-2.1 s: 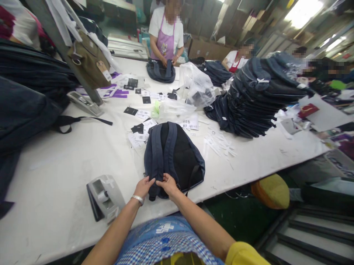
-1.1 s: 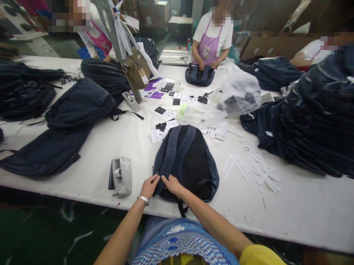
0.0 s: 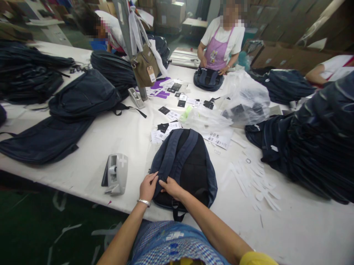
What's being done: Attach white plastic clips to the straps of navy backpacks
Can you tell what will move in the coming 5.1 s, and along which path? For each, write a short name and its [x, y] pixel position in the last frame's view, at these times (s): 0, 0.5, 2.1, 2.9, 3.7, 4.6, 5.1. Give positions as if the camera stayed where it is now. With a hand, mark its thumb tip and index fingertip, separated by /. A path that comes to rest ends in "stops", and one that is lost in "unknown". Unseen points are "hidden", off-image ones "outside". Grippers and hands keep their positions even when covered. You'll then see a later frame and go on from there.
navy backpack: [184, 169] [183, 169] [180, 177] [182, 177] [184, 173] [181, 172] [181, 172]
white plastic clip: hidden hidden [226, 174] [224, 170] [181, 184] [155, 191] [156, 189]
left hand: [158, 177]/[158, 172] [157, 177]/[157, 174] [158, 186]/[157, 183] [161, 187]/[160, 183] [162, 188]/[162, 182] [160, 190]/[158, 182] [162, 192]/[161, 191]
right hand: [158, 181]/[157, 178] [158, 180]/[159, 176] [220, 171]/[218, 171] [225, 169]/[220, 167] [190, 185]/[187, 183] [169, 196]/[166, 197] [170, 197]/[168, 198]

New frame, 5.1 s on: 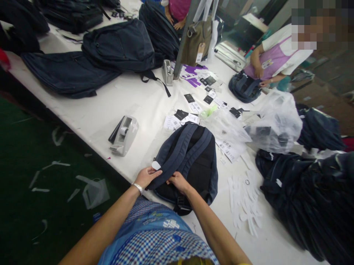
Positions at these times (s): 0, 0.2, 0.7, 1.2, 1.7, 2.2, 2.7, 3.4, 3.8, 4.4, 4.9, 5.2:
white plastic clip: [157, 166] [156, 167] [156, 166] [158, 166] [160, 168] [162, 170] [163, 169] [164, 169] [163, 169] [165, 170] stops
left hand: [162, 171]/[159, 171] [163, 171]/[161, 168] [162, 170]/[160, 167] [161, 170]/[160, 168] [159, 168]/[161, 165] [159, 170]/[162, 166] [160, 170]/[161, 167] [161, 168]/[161, 165] [160, 165]/[159, 162] [161, 164]/[161, 165] [164, 171]/[162, 168] [164, 171]/[163, 169]
right hand: [167, 179]/[165, 180] [166, 177]/[164, 178] [174, 181]/[172, 172] [166, 182]/[165, 178] [164, 169]/[163, 170] [164, 169]/[163, 170] [164, 169]/[162, 170] [163, 170]/[164, 165] [165, 171]/[162, 172] [171, 171]/[169, 170] [165, 176]/[165, 174] [167, 171]/[167, 172]

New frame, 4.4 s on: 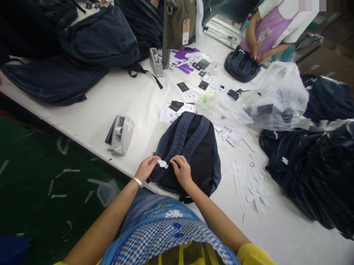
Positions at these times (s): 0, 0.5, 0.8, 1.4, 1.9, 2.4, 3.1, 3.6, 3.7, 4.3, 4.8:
navy backpack: [188, 154] [189, 153] [189, 154] [187, 152] [187, 153] [188, 155] [189, 154] [189, 153] [188, 152] [202, 161] [223, 183]
white plastic clip: [163, 163] [162, 164] [162, 164] [162, 163] [161, 162] [161, 162] [161, 162] [158, 157] [156, 156] [159, 157] [159, 157]
left hand: [160, 158]/[161, 159] [164, 164]/[162, 162] [164, 164]/[163, 163] [164, 163]/[162, 161] [162, 161]/[161, 160] [163, 162]/[162, 160] [162, 162]/[161, 160] [159, 156]/[159, 152] [156, 155]/[155, 147] [201, 167]/[201, 165] [261, 145]/[244, 131]
right hand: [171, 163]/[169, 163] [166, 169]/[167, 167] [167, 164]/[168, 164] [163, 167]/[168, 165] [165, 167]/[167, 164] [166, 167]/[170, 160] [168, 161]/[169, 164] [187, 171]/[185, 167] [198, 181]/[196, 178] [214, 178]/[208, 173] [267, 134]/[258, 134]

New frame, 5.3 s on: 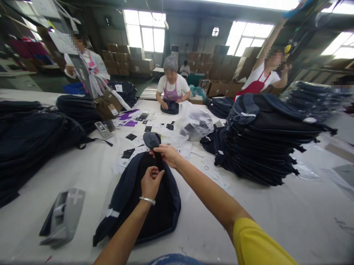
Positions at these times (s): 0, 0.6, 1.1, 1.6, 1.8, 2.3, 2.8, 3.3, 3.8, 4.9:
navy backpack: [146, 197] [148, 192] [148, 194] [149, 191] [149, 190] [146, 189] [144, 191] [143, 192] [139, 195] [140, 200]
left hand: [164, 171]/[158, 170] [170, 193]/[166, 197] [173, 202]/[169, 197] [173, 190]/[170, 198] [172, 191]/[167, 200] unknown
right hand: [153, 149]/[155, 149] [157, 153]/[157, 152] [156, 159]/[157, 159] [156, 160]/[158, 160] [157, 159]/[157, 160] [175, 205]/[176, 212] [178, 215]/[177, 204] [173, 209]/[172, 197] [164, 214]/[164, 208] [197, 186]/[197, 183]

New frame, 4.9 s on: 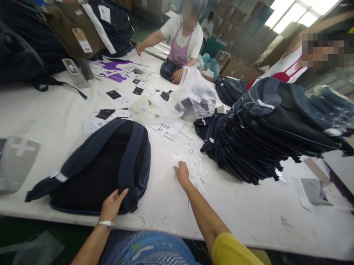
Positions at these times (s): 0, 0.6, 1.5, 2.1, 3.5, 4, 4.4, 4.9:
navy backpack: [107, 168] [109, 169] [106, 174] [105, 175] [104, 173] [105, 174] [103, 174] [106, 173]
white plastic clip: [177, 165] [138, 176] [135, 191] [113, 196] [115, 199] [116, 200] [115, 199] [122, 198]
left hand: [127, 189]/[126, 187] [129, 190]/[128, 185] [127, 195]/[110, 187] [124, 194]/[115, 192] [113, 202]/[113, 202] [112, 204]/[114, 199] [112, 201]/[112, 197] [95, 207]/[97, 204]
right hand: [175, 167]/[176, 164] [143, 179]/[141, 179] [134, 195]/[135, 196] [135, 193]/[134, 192] [120, 196]/[122, 197] [119, 197]/[120, 197] [120, 197]/[115, 195] [126, 197]/[123, 199]

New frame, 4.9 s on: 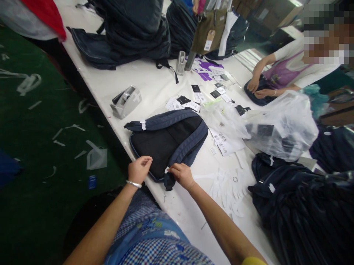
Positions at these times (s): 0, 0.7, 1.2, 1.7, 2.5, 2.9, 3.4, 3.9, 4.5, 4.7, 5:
white plastic clip: [167, 169] [165, 168] [166, 168] [167, 167] [168, 166] [173, 168] [174, 170] [181, 171] [183, 165] stops
left hand: [153, 161]/[153, 160] [165, 167]/[165, 169] [160, 167]/[161, 169] [168, 169]/[165, 170] [166, 166]/[164, 167] [169, 165]/[168, 164] [170, 166]/[167, 165] [173, 167]/[173, 166] [147, 162]/[163, 156] [145, 156]/[161, 156] [152, 150]/[167, 153]
right hand: [170, 171]/[166, 170] [171, 169]/[167, 168] [171, 172]/[168, 171] [172, 171]/[169, 170] [172, 170]/[168, 170] [175, 170]/[175, 168] [172, 175]/[173, 171] [182, 173]/[179, 171] [156, 179]/[163, 167] [157, 176]/[164, 164] [176, 171]/[174, 160]

